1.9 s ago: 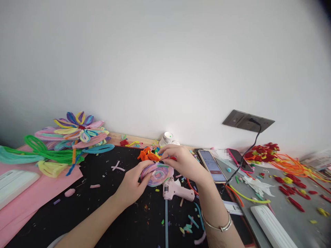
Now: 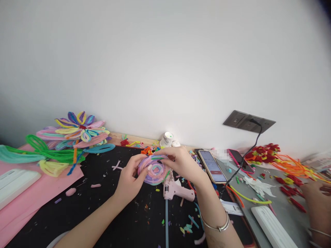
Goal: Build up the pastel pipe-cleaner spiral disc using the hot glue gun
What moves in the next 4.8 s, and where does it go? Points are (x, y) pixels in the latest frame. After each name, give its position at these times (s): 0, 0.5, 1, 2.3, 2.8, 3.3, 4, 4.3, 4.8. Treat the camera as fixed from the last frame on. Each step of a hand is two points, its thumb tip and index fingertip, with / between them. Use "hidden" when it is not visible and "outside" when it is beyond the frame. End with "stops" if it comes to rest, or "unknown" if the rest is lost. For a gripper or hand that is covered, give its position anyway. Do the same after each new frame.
pastel pipe-cleaner spiral disc: (154, 170) (157, 170) (164, 182) (160, 180) (160, 177) (161, 177) (162, 177) (158, 179) (157, 177)
left hand: (148, 166)/(145, 157) (145, 162)/(148, 159) (154, 168)/(153, 164) (152, 168)/(154, 166) (152, 169)/(153, 164) (151, 168)/(152, 166) (152, 172)/(155, 170) (152, 172)/(151, 166) (152, 170)/(150, 164)
right hand: (161, 160)/(150, 155) (165, 160)/(154, 158) (167, 168)/(156, 170) (164, 166)/(159, 167) (166, 163)/(159, 165) (165, 164)/(159, 166) (168, 162)/(161, 166) (162, 166)/(156, 167) (196, 152)/(193, 153)

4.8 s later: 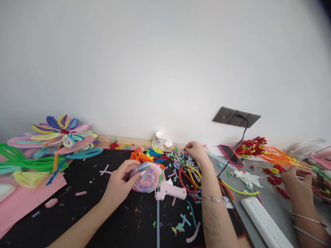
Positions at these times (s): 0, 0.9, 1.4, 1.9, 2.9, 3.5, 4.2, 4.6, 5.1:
pastel pipe-cleaner spiral disc: (146, 178) (145, 178) (145, 178) (145, 178) (147, 178) (146, 179) (146, 178) (148, 178) (134, 164)
right hand: (187, 150)/(184, 150) (181, 149)/(177, 146) (182, 149)/(178, 148) (184, 154)/(177, 154) (180, 146)/(170, 145) (173, 152)/(166, 154) (173, 148)/(160, 145) (170, 150)/(167, 150) (165, 162)/(161, 168)

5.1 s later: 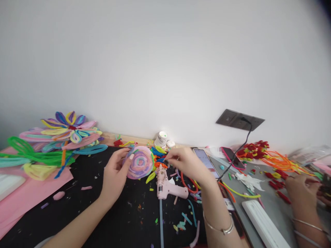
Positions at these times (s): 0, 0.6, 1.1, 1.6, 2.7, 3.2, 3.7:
pastel pipe-cleaner spiral disc: (139, 163) (140, 163) (142, 161) (149, 171) (142, 167) (135, 157) (134, 157)
pink hot glue gun: (168, 187) (165, 185) (178, 169) (180, 168) (166, 182) (172, 173) (177, 171)
yellow pipe-cleaner leaf loop: hidden hidden hidden hidden (147, 188) (127, 200) (127, 200)
left hand: (133, 156)/(130, 150) (136, 157)/(132, 150) (135, 159)/(133, 153) (141, 163)/(140, 158) (139, 158)/(138, 153) (130, 151)/(128, 148) (130, 151)/(127, 147)
right hand: (169, 162)/(166, 167) (174, 191)/(166, 176) (181, 180)/(177, 177) (180, 175)/(177, 174) (168, 186)/(170, 192) (175, 180)/(178, 185) (174, 181)/(173, 182)

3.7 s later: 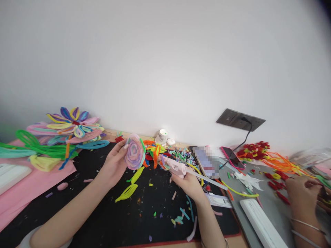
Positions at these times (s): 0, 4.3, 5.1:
pastel pipe-cleaner spiral disc: (134, 152) (148, 163) (147, 162)
left hand: (131, 146)/(128, 142) (141, 161)/(146, 159) (139, 159)/(143, 158)

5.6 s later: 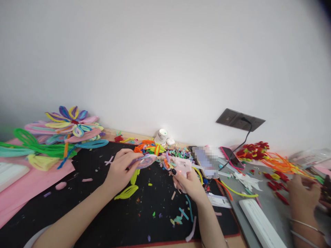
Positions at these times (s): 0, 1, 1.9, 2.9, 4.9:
left hand: (138, 158)/(142, 156) (138, 160)/(145, 160) (140, 162)/(147, 162) (138, 159)/(144, 159) (138, 158)/(142, 157)

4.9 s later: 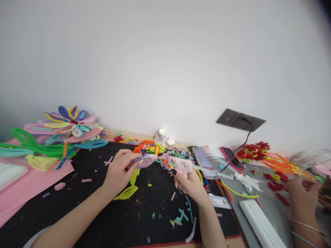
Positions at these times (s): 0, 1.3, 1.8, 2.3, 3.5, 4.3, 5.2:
pastel pipe-cleaner spiral disc: (146, 161) (116, 142) (80, 149) (98, 149) (149, 172) (149, 178) (149, 178)
short lilac pipe-cleaner piece: (108, 163) hidden (112, 165) (126, 158) (151, 161) (152, 164) (154, 165)
left hand: (138, 159)/(141, 157) (114, 136)/(115, 138) (95, 131)/(100, 132) (102, 133)/(102, 134) (144, 165)/(147, 159) (147, 170)/(152, 162) (147, 169)/(151, 165)

